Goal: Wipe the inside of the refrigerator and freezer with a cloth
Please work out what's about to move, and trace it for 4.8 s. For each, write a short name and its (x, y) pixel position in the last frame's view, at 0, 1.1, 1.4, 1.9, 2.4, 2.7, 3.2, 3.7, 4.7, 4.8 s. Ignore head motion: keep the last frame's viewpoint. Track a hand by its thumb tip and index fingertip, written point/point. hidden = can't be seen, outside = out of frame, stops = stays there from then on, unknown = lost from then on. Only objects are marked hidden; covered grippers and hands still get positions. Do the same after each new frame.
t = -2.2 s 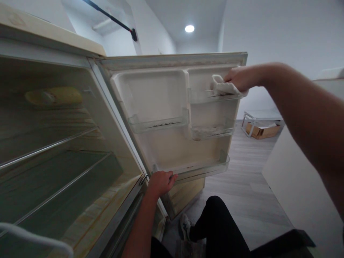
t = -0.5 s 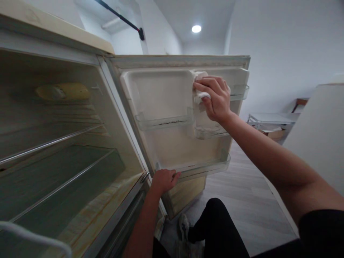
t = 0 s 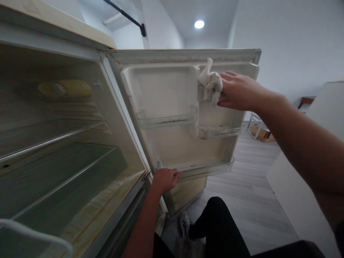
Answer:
white cleaning cloth: (210, 82) (230, 86) (221, 88) (216, 82) (214, 111) (223, 112) (205, 118) (213, 117) (218, 114) (217, 116)
right hand: (215, 104)/(205, 83) (235, 94)/(235, 86) (221, 96)/(226, 87) (225, 98)/(218, 88) (211, 119)/(205, 117) (222, 117)/(225, 111) (207, 117)/(205, 112) (216, 114)/(221, 107) (223, 113)/(225, 109) (223, 114)/(223, 109)

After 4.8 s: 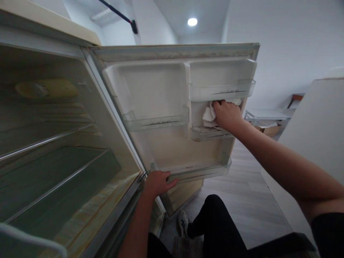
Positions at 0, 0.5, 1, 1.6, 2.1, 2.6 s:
white cleaning cloth: (211, 115) (197, 123) (207, 120) (201, 124) (209, 125) (201, 140)
right hand: (216, 112)/(216, 107) (197, 123)/(193, 119) (205, 123)/(206, 120) (207, 131)/(204, 125) (217, 127)/(215, 126) (195, 167)/(190, 152)

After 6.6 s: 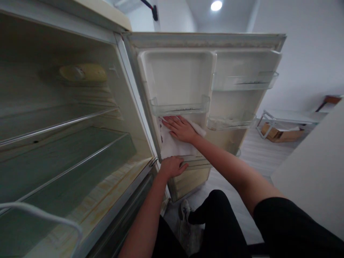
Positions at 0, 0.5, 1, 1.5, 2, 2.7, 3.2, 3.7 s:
white cleaning cloth: (176, 142) (182, 138) (182, 139) (202, 145) (225, 141) (185, 147) (212, 145) hidden
right hand: (170, 133)/(162, 123) (184, 128)/(187, 117) (169, 140)/(165, 126) (196, 141)/(185, 138) (227, 137)/(213, 134) (181, 152)/(165, 147) (210, 149)/(196, 149) unknown

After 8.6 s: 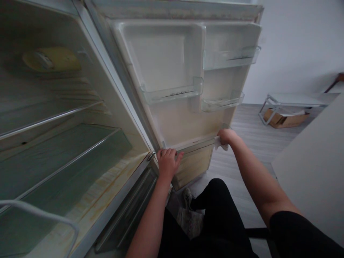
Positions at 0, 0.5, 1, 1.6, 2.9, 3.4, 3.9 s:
white cleaning cloth: (221, 143) (218, 141) (201, 150) (178, 161) (280, 133) (248, 188) outside
white refrigerator door with clear shelves: (189, 87) (191, 85) (191, 89) (193, 88) (197, 102) (158, 120) hidden
left hand: (182, 152)/(178, 156) (182, 152)/(177, 156) (178, 154)/(174, 160) (179, 154)/(174, 159) (165, 160)/(164, 165) (156, 222)/(151, 208) unknown

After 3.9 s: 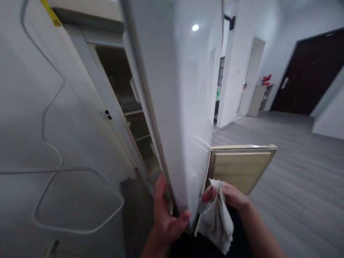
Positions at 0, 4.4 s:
white refrigerator door with clear shelves: (180, 115) (165, 130)
left hand: (186, 210)/(165, 180) (199, 190)/(202, 193)

